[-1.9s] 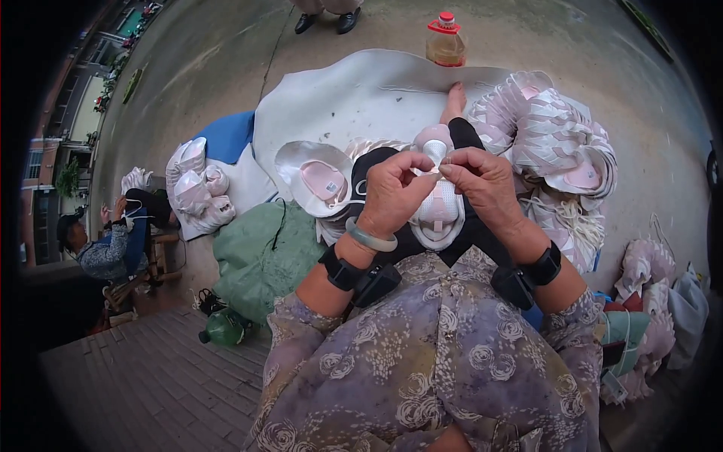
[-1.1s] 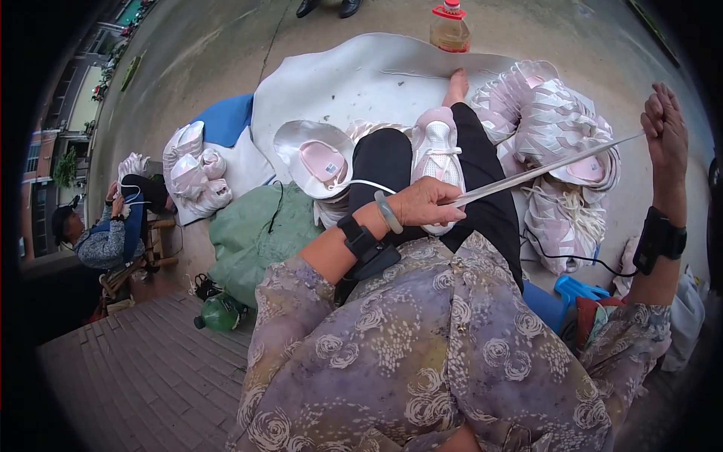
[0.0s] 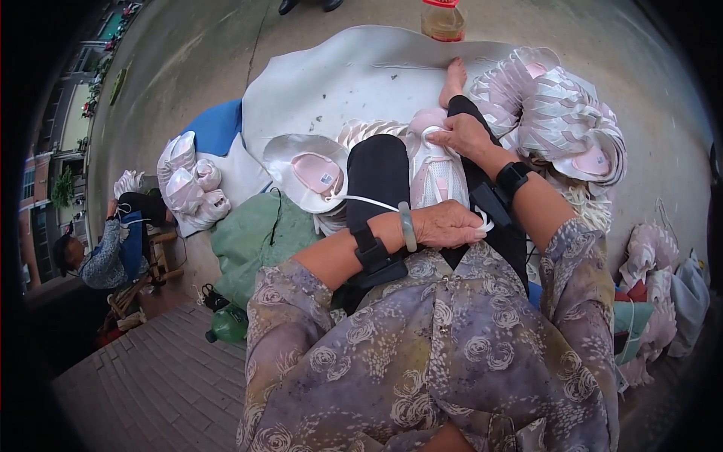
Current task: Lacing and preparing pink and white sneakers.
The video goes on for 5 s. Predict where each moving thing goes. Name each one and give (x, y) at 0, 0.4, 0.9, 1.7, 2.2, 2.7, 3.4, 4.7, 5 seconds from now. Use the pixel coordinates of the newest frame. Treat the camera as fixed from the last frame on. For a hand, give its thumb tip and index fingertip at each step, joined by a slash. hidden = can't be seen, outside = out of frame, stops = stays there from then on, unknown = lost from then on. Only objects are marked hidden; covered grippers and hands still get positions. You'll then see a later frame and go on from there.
white shoelace: (443, 181) (442, 182) (449, 195) (455, 203) (477, 203) (499, 211) (502, 231) (442, 173) (439, 171)
left hand: (483, 236)/(469, 243) (491, 250)/(472, 246) (497, 267)/(477, 258) (507, 284)/(494, 274) (461, 301)/(462, 296) (458, 215)/(471, 208) (468, 211)/(469, 207) (426, 185)/(418, 176) (433, 186)/(422, 183)
right hand: (430, 139)/(450, 139) (431, 144)/(447, 150) (450, 158)/(452, 165) (441, 167)/(446, 172) (484, 174)/(477, 166) (548, 242)/(537, 231) (544, 281)/(533, 265) (454, 180)/(468, 174) (442, 165)/(454, 165)

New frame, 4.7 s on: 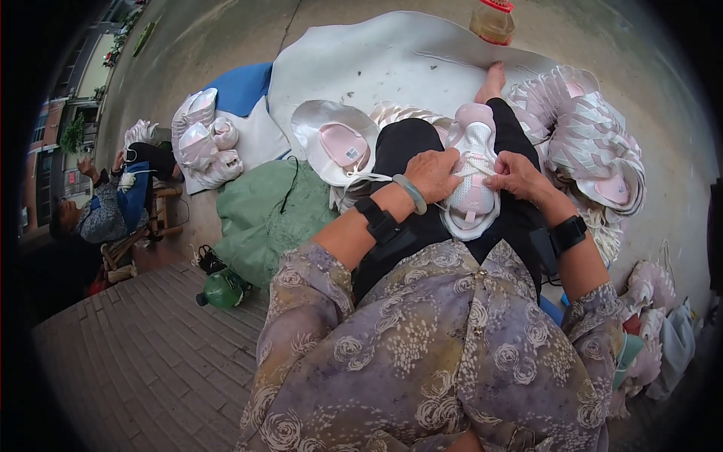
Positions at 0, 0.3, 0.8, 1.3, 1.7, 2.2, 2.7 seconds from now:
pink and white sneaker upper: (472, 174) (474, 174) (487, 184) (486, 180) (485, 176) (479, 166) (484, 165)
white shoelace: (474, 168) (473, 165) (475, 151) (478, 141) (477, 144) (477, 146) (493, 151)
left hand: (457, 177)/(450, 166) (464, 179)/(453, 175) (475, 177)/(470, 167) (472, 172)/(467, 163) (473, 174)/(470, 166) (453, 153)/(452, 148) (464, 169)/(469, 149)
right hand: (486, 177)/(500, 174) (476, 160)/(487, 163) (481, 154)/(486, 153) (485, 152)/(489, 151) (493, 150)/(491, 143) (494, 149)/(494, 145) (506, 156)/(509, 152)

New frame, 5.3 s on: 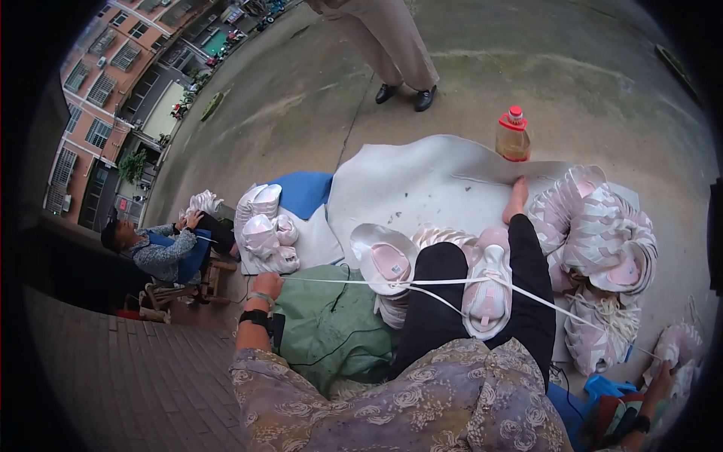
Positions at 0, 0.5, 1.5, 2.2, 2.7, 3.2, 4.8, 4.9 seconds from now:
pink and white sneaker upper: (488, 289) (488, 289) (488, 289) (488, 289) (482, 282) (479, 281) (464, 304) (464, 304)
white shoelace: (488, 279) (479, 274) (481, 269) (483, 271) (483, 269) (479, 268) (461, 290) (461, 290)
left hand: (287, 280)/(282, 284) (448, 292)/(445, 304) (454, 264)/(454, 267) (456, 271)/(453, 280) (458, 273)/(454, 282) (458, 272)/(455, 281) (431, 174)/(442, 165) (420, 172)/(432, 164)
right hand: (665, 363)/(667, 362) (532, 305)/(528, 310) (503, 259)/(503, 259) (499, 253)/(499, 251) (500, 270)/(499, 268) (498, 271)/(499, 269) (505, 179)/(497, 182) (512, 177)/(504, 180)

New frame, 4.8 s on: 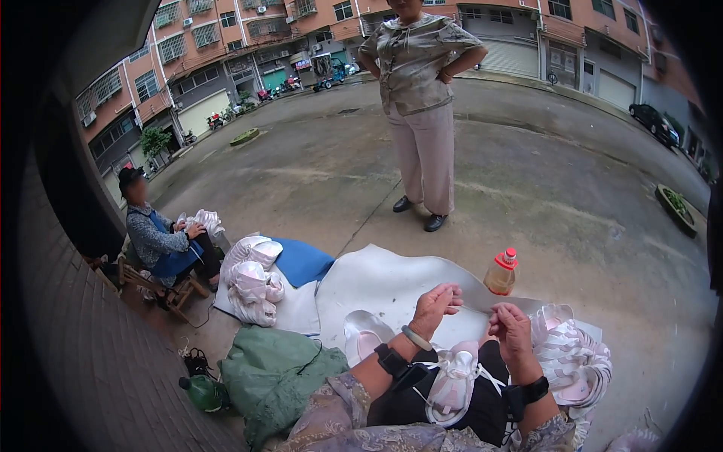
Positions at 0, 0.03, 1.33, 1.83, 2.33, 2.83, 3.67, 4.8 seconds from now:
left hand: (452, 291)/(460, 287) (445, 287)/(454, 284) (484, 307)/(486, 318) (474, 323)/(473, 336) (470, 332)/(467, 346) (456, 303)/(457, 312) (456, 361)/(456, 359) (462, 297)/(469, 319)
right hand: (503, 307)/(496, 308) (508, 306)/(501, 308) (488, 308)/(479, 316) (481, 322)/(470, 333) (478, 331)/(468, 343) (486, 313)/(481, 322) (483, 359)/(477, 361) (485, 307)/(470, 325)

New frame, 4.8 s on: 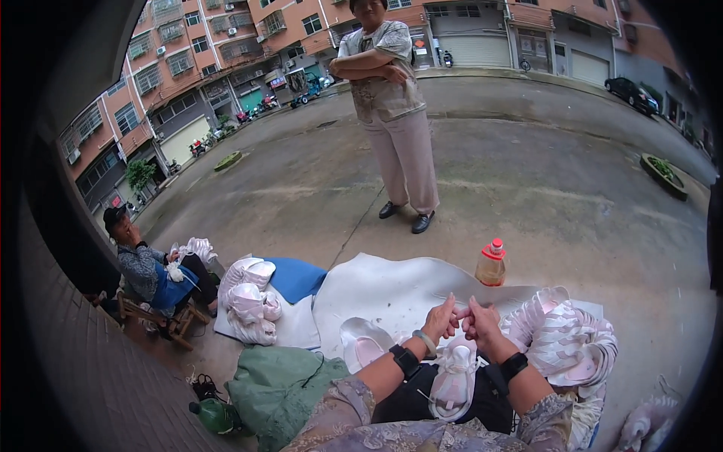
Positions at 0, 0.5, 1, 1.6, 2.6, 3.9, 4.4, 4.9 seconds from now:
white shoelace: (455, 368) (455, 368) (455, 368) (488, 365) (483, 365) hidden (478, 364) (481, 363)
left hand: (453, 292)/(463, 313) (463, 300)/(477, 314) (465, 346)/(467, 356) (476, 346)/(475, 357) (456, 375)/(454, 383) (455, 383)/(448, 365) (452, 384)/(449, 365) (449, 385)/(450, 364)
right hand: (477, 299)/(465, 318) (465, 316)/(464, 320) (472, 348)/(467, 355) (513, 341)/(510, 346) (510, 378)/(504, 383) unknown

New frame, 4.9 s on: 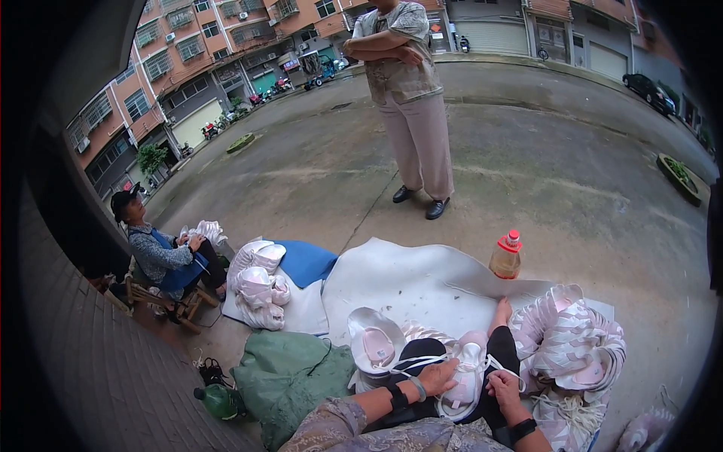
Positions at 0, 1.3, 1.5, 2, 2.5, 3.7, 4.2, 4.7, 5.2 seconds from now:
white shoelace: (488, 362) (478, 362) (475, 362) (479, 367) (479, 367) (479, 367) (469, 363) (464, 368) (464, 368)
left hand: (454, 382)/(456, 360) (450, 370)/(445, 365) (450, 371)/(446, 366) (469, 386)/(464, 378) (488, 427)/(496, 420) (490, 400)/(482, 405) (448, 365)/(447, 364) (452, 385)/(450, 369) (460, 377)/(457, 372)
right hand: (492, 375)/(488, 378) (491, 375)/(487, 378) (497, 371)/(493, 373) (492, 428)/(498, 418) (514, 418)/(515, 421) outside (502, 386)/(501, 383) (463, 381)/(464, 377) (463, 374)/(465, 372)

